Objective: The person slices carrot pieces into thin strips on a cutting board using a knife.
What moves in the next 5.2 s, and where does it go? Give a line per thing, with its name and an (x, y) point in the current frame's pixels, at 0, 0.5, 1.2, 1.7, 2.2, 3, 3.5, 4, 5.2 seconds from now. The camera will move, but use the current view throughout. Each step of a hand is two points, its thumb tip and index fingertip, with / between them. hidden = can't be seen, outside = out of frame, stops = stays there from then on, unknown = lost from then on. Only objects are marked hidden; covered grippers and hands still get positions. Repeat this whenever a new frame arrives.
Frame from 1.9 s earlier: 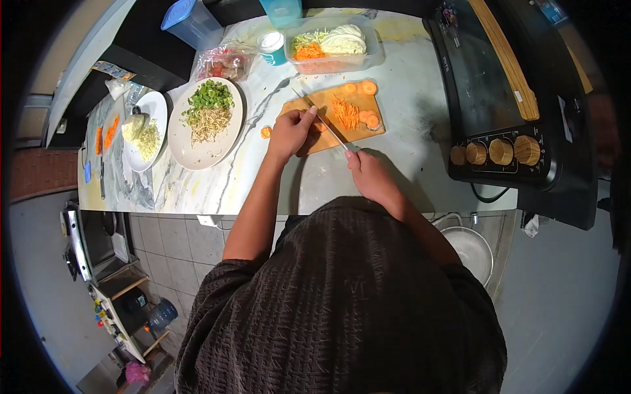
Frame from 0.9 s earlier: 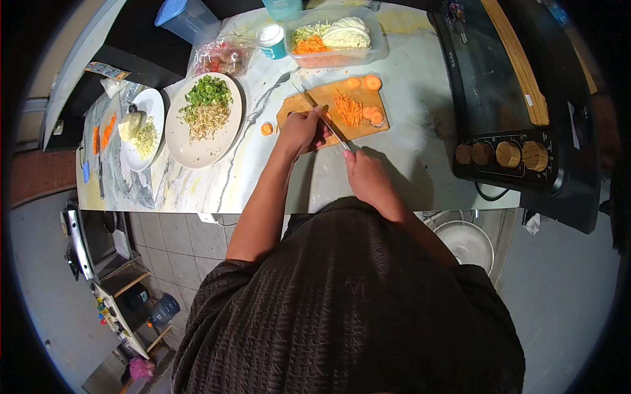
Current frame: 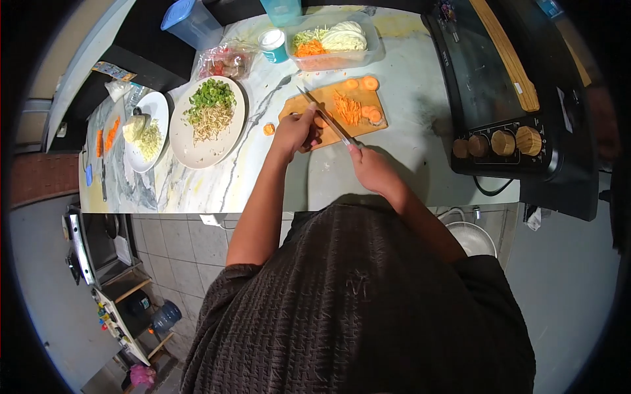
kitchen knife: (335, 126) (336, 125) (350, 119) (352, 123) (357, 120) (339, 123) (341, 122) (338, 121) (335, 114)
thick carrot piece: (319, 122) (319, 121) (320, 126) (317, 140) stops
left hand: (316, 109)/(317, 130) (325, 129)/(311, 120) (316, 127)/(306, 127) (313, 127)/(303, 122) (321, 118)/(309, 115) (325, 120)/(318, 130) (321, 119)/(314, 127) (326, 117)/(320, 130) (329, 118)/(324, 127)
right hand: (349, 145)/(357, 163) (357, 145)/(362, 164) (367, 144)/(372, 165) (371, 149)/(370, 169) (374, 147)/(372, 165) (354, 148)/(358, 163) (356, 148)/(358, 162) (352, 146)/(356, 159) (347, 140)/(353, 155)

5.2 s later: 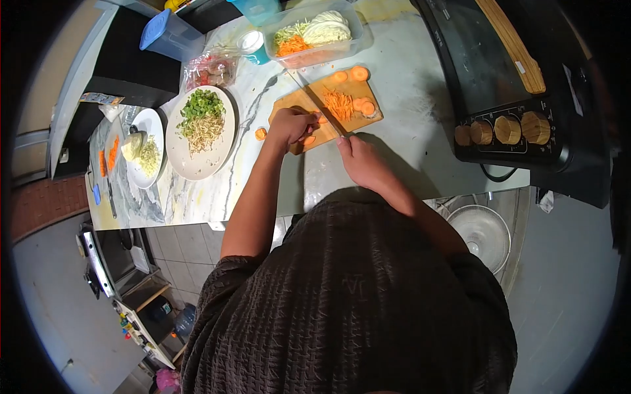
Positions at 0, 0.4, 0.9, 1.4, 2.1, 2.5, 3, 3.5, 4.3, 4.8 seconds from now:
kitchen knife: (324, 111) (324, 115) (324, 115) (326, 116) (322, 113) (331, 120) (337, 119) (327, 115) stops
right hand: (339, 138)/(348, 152) (337, 139)/(346, 152) (339, 141)/(349, 156) (339, 143)/(351, 154) (336, 137)/(347, 152) (345, 144)/(357, 155) (354, 140)/(365, 148) (344, 139)/(350, 154) stops

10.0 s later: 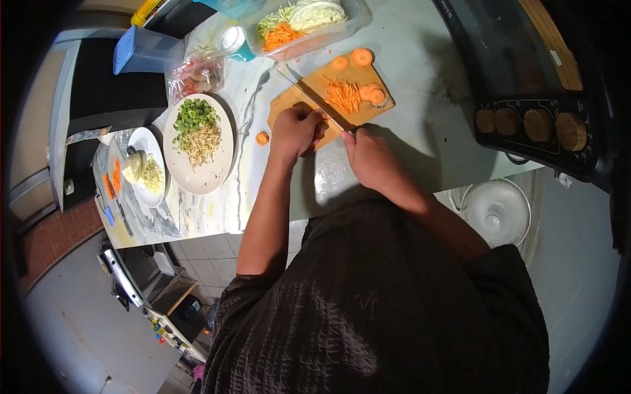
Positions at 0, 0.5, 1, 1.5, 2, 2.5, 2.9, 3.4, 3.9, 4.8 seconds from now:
kitchen knife: (323, 111) (337, 115) (349, 116) (363, 123) (342, 109) (335, 116) (334, 114) (330, 111) (328, 114) (325, 111)
left hand: (320, 110)/(321, 124) (321, 113)/(320, 126) (313, 105)/(313, 121) (331, 100)/(308, 106) (305, 103)/(295, 112) (320, 111)/(318, 125) (321, 113)/(316, 129) (321, 113)/(319, 124) stops
right hand: (345, 133)/(358, 146) (360, 138)/(373, 151) (370, 139)/(384, 143) (373, 141)/(391, 140) (369, 137)/(380, 147) (356, 139)/(366, 151) (353, 137)/(362, 148) (350, 139)/(360, 146) (347, 141)/(359, 146) (344, 136)/(360, 141)

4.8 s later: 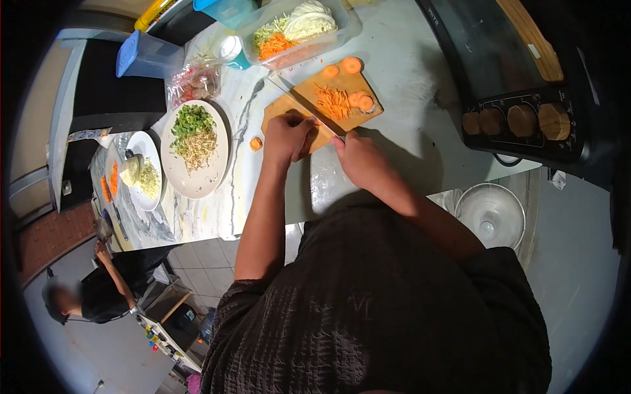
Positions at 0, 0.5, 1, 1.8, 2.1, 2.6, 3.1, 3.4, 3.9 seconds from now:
kitchen knife: (315, 117) (322, 121) (321, 118) (330, 116) (323, 121) (318, 120) stops
right hand: (334, 141)/(350, 146) (343, 144)/(357, 148) (339, 137)/(355, 138) (346, 137)/(360, 135) (343, 140)/(353, 150) stops

